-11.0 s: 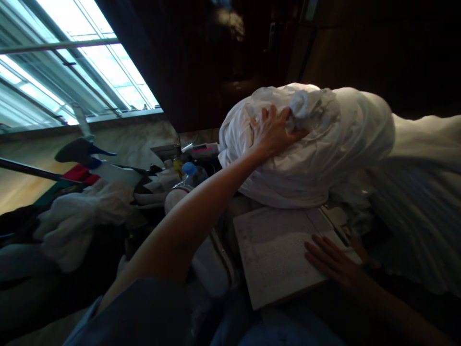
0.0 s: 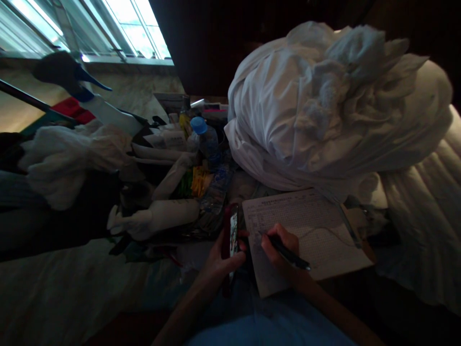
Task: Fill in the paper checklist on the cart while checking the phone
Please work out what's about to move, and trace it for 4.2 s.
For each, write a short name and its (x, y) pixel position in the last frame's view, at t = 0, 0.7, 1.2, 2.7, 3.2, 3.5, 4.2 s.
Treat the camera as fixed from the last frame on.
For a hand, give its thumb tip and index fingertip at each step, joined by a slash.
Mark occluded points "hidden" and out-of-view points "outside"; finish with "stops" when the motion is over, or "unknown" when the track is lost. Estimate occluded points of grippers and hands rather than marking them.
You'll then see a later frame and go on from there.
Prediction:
smartphone in red case: (230, 248) (233, 245) (233, 246) (233, 246) (233, 246) (233, 247) (248, 252)
black pen: (287, 253) (299, 253) (297, 252) (304, 251) (307, 250) (309, 250) (324, 243)
left hand: (247, 252)/(243, 234) (244, 248)/(248, 233) (246, 247)/(248, 234) (243, 245)/(245, 234) (239, 245)/(246, 233) (240, 245)/(246, 233) (258, 249)/(261, 237)
right hand: (266, 237)/(271, 243) (275, 233)/(279, 240) (275, 234)/(280, 241) (282, 231)/(288, 239) (285, 230)/(290, 238) (285, 230)/(290, 238) (298, 228)/(304, 234)

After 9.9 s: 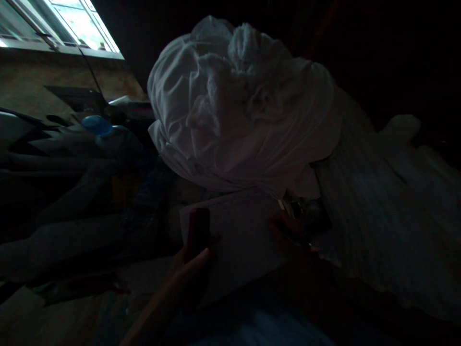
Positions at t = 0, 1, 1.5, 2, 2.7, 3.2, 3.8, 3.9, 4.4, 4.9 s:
smartphone in red case: (196, 248) (196, 248) (198, 249) (155, 280) (145, 288) (146, 287) (138, 291) (141, 290) (143, 290) (141, 293)
black pen: (295, 236) hidden hidden (270, 226) (219, 263) stops
left hand: (210, 246)/(211, 241) (210, 247)/(213, 240) (209, 248)/(212, 239) (155, 263)/(174, 259) (135, 272)/(171, 271) (140, 277)/(175, 261) (134, 280)/(170, 267) (137, 279)/(172, 266) (139, 281)/(171, 267) (133, 285)/(167, 269)

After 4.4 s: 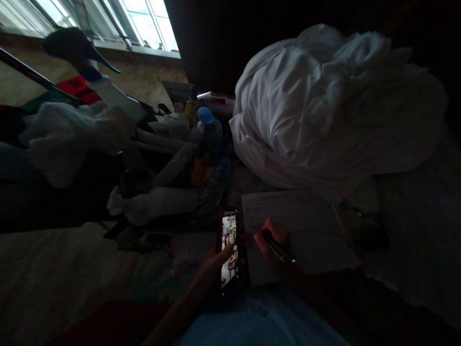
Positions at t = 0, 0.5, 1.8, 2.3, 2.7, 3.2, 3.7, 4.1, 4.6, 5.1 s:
smartphone in red case: (229, 251) (229, 253) (220, 238) (225, 236) (226, 231) (232, 227) (235, 222) stops
black pen: (277, 248) (277, 250) (295, 237) (296, 244) (295, 245) (290, 238) (288, 237) stops
left hand: (235, 241)/(241, 240) (235, 243)/(239, 240) (238, 238)/(228, 225) (243, 241)/(233, 230) (244, 238)/(228, 221) (252, 237)/(234, 217) (253, 229)/(233, 212) (255, 231)/(234, 211) (252, 233)/(232, 209) (255, 234)/(235, 213)
right hand: (258, 229)/(263, 237) (260, 230)/(264, 237) (274, 225)/(276, 227) (273, 231)/(278, 236) (273, 232)/(277, 238) (269, 226)/(273, 231) (266, 224)/(272, 231) (265, 223)/(270, 229) stops

